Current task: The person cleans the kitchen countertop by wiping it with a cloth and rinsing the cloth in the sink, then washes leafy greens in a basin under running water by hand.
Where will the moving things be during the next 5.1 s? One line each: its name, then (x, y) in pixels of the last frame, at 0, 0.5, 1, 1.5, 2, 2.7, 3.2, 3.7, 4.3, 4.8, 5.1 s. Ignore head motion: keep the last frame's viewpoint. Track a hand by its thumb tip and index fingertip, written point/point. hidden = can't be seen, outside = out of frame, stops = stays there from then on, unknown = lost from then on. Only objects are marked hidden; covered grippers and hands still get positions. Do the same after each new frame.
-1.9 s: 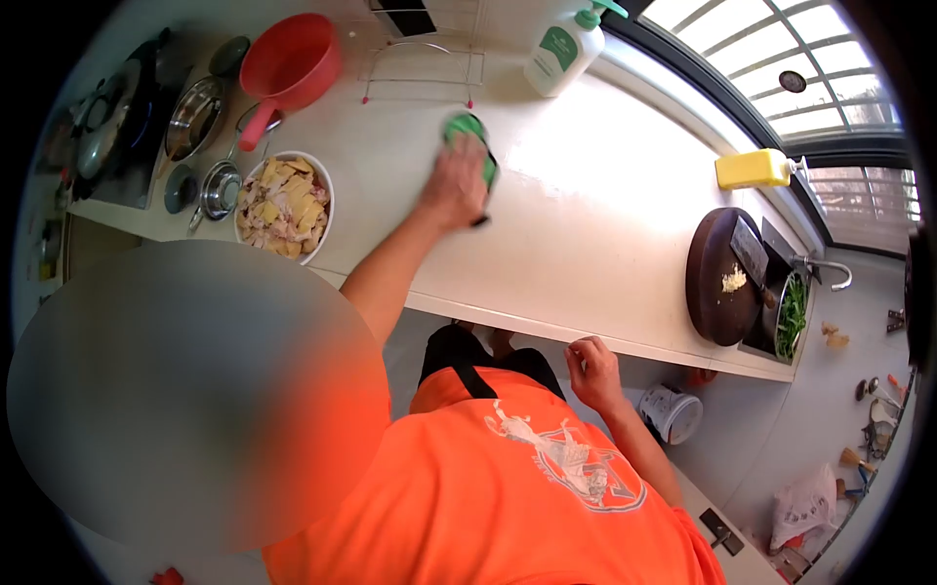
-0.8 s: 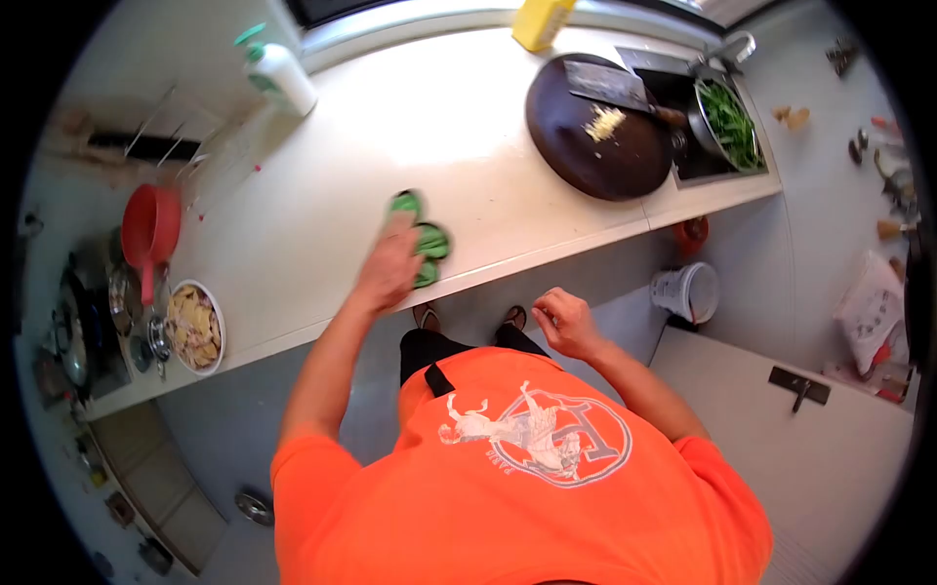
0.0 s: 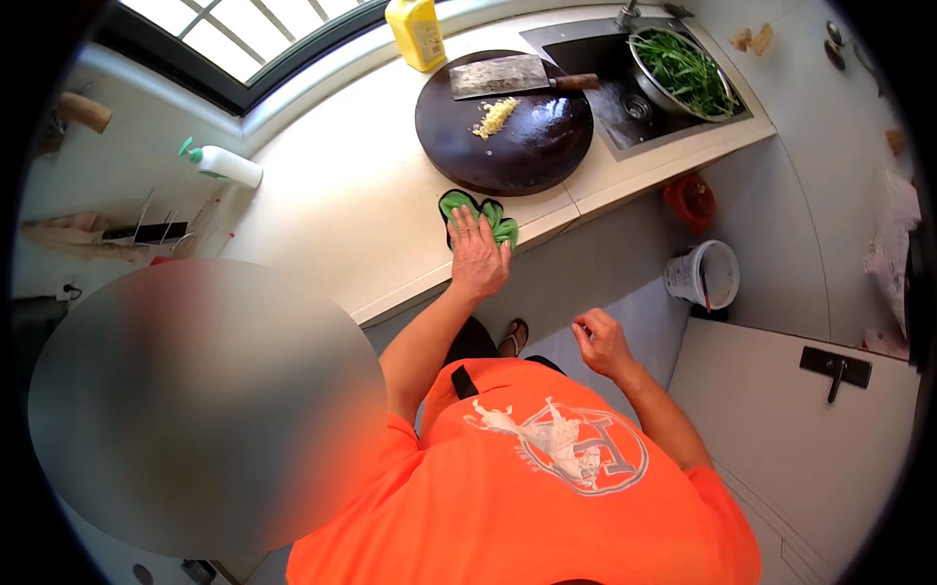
green and dark grey cleaning cloth: (479, 219) (398, 210) (372, 104) (410, 93) (360, 195) (378, 145) (466, 205) (538, 200) (613, 158) (620, 138) (626, 124)
left hand: (504, 243)/(475, 212) (430, 208)/(374, 197) (397, 108)/(350, 90) (409, 121)/(411, 90) (362, 219)/(346, 185) (387, 164)/(386, 139) (498, 207)/(465, 200) (570, 181)/(537, 190) (640, 149)/(608, 150) (634, 121)/(619, 126) (604, 112)/(605, 127)
right hand: (577, 326)/(579, 325) (587, 299)/(589, 299) (585, 217)/(587, 216) (576, 204)/(577, 201) (582, 192)/(584, 190) (566, 199)/(566, 195) (632, 200)/(633, 196) (680, 169)/(681, 165) (674, 171)/(654, 157) (660, 44)/(656, 45) (633, 3)/(634, 6)

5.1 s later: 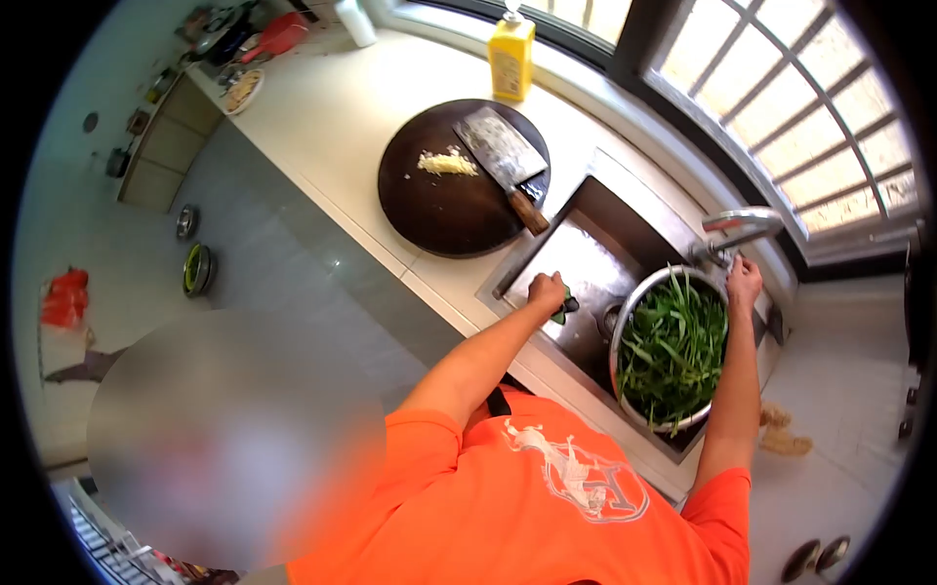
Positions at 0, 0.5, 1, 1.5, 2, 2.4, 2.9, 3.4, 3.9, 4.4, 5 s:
green and dark grey cleaning cloth: (564, 304) (591, 285) (627, 256) (630, 244) (619, 241) (607, 244) (601, 238) (606, 247) (604, 248) (620, 256) (623, 254)
left hand: (559, 273)/(549, 284) (599, 288)/(581, 269) (631, 262)/(619, 253) (638, 246)/(630, 241) (618, 242)/(622, 234) (584, 240)/(585, 237) (595, 227)/(610, 236) (595, 222)/(614, 235) (606, 229)/(618, 238) (615, 233)/(631, 242) (628, 226)/(643, 237)
right hand: (737, 255)/(738, 261) (739, 244)/(736, 253) (712, 266)/(708, 275) (674, 257)/(669, 263) (631, 230)/(622, 238) (624, 229)/(626, 233) (602, 228)/(603, 245) (588, 243)/(595, 238) (617, 230)/(618, 240) (640, 228)/(640, 242) (640, 220)/(634, 241)

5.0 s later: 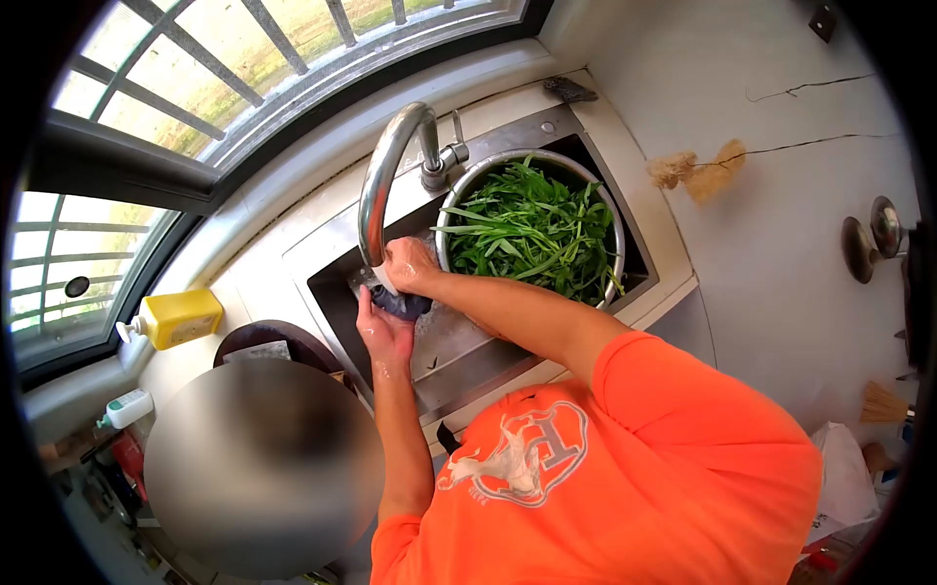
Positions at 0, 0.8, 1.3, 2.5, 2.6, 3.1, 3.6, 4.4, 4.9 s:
green and dark grey cleaning cloth: (395, 297) (401, 307) (389, 299) (377, 300) (376, 300) (382, 301) (389, 321) (394, 301) (399, 307)
left hand: (365, 286)/(383, 267) (384, 292)/(383, 272) (370, 304)/(391, 294) (369, 295)/(383, 280) (368, 301)/(386, 293) (355, 297)/(381, 292) (368, 310)/(381, 300) (367, 296)/(384, 279) (368, 292)/(384, 280)
right hand: (365, 259)/(388, 265) (365, 275)/(370, 279) (360, 304)/(370, 303) (361, 295)/(376, 299) (353, 330)/(369, 329) (367, 322)/(377, 324) (374, 274)/(378, 283) (377, 273)/(386, 264) (372, 260)/(392, 267)

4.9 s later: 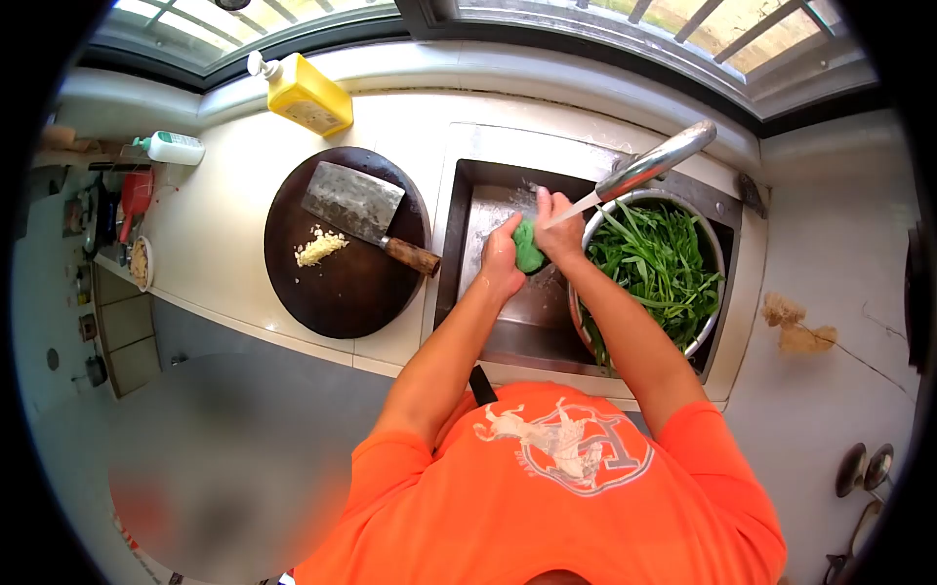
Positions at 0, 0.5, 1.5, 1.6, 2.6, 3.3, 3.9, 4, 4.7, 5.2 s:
green and dark grey cleaning cloth: (527, 244) (536, 230) (538, 239) (530, 233) (513, 279) (479, 326) (483, 324) (485, 325) (401, 366) (417, 349)
left hand: (513, 211)/(533, 213) (522, 204)/(537, 207) (537, 210)/(557, 218) (538, 222)/(546, 215) (507, 242)/(514, 261) (476, 275)/(485, 301) (491, 296)/(487, 293) (488, 317)/(493, 309) (373, 352)/(359, 359) (404, 380)/(404, 374)
right hand: (540, 190)/(545, 208) (536, 235)/(542, 226) (598, 205)/(599, 201) (656, 178)/(663, 175) (586, 257)/(589, 253) (522, 343)/(522, 349) (496, 359)/(516, 336) (486, 350)/(499, 331) (448, 373)/(443, 362) (412, 388)/(408, 365)

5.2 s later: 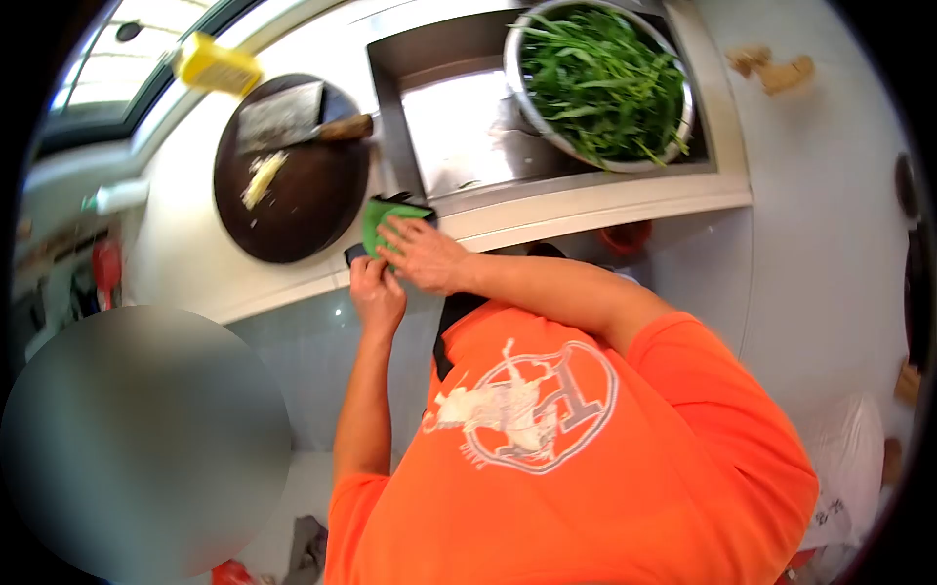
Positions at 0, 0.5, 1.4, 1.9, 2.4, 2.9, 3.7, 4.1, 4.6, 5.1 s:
green and dark grey cleaning cloth: (389, 227) (603, 198) (728, 131) (702, 49) (679, 20) outside (655, 15) outside outside outside
left hand: (388, 269)/(386, 261) (581, 231)/(585, 219) (504, 183)/(500, 180) outside outside outside outside outside (544, 53)/(540, 55) (530, 99)/(527, 105)
right hand: (400, 272)/(386, 248) (592, 220)/(609, 217) (714, 117)/(734, 122) (700, 51)/(704, 42) (687, 25)/(679, 13) outside (659, 13)/(651, 5) outside outside outside

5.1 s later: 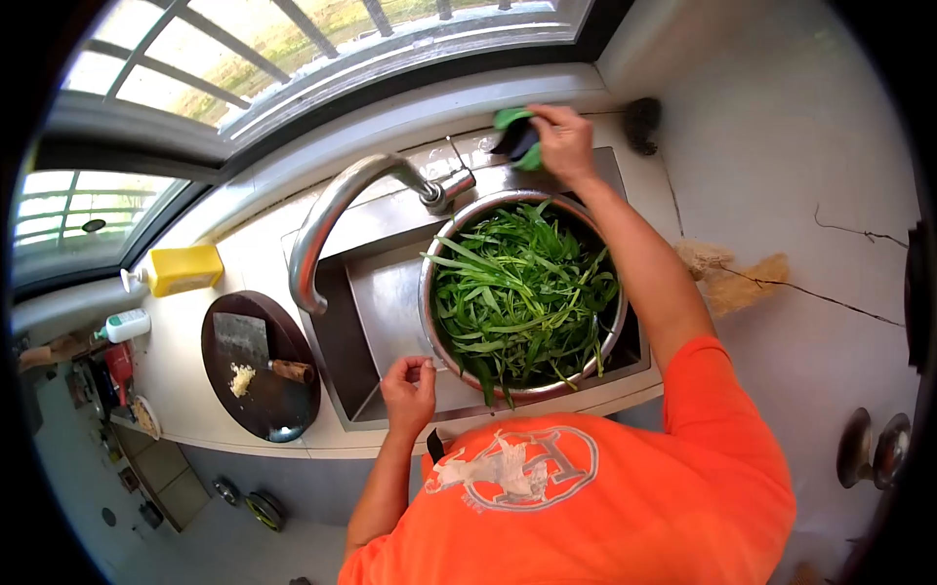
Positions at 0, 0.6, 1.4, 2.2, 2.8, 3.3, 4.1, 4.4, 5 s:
green and dark grey cleaning cloth: (517, 137) (493, 136) (362, 139) (346, 194) (213, 210) (312, 174) (273, 238) (334, 205) (363, 193)
left hand: (429, 363)/(428, 365) (404, 393)/(405, 396) (388, 411)/(388, 412) (318, 189)/(327, 181) (229, 203)/(214, 197) (353, 180)/(344, 151) (292, 212)/(270, 207) (396, 192)/(377, 167) (393, 222)/(419, 200)
right hand: (535, 120)/(530, 110) (499, 109)/(497, 100) (372, 134)/(373, 134) (392, 90)/(391, 94) (571, 324)/(567, 326) (525, 335)/(523, 334) (544, 370)/(542, 369) (537, 376)/(537, 374) (536, 403)/(537, 401)

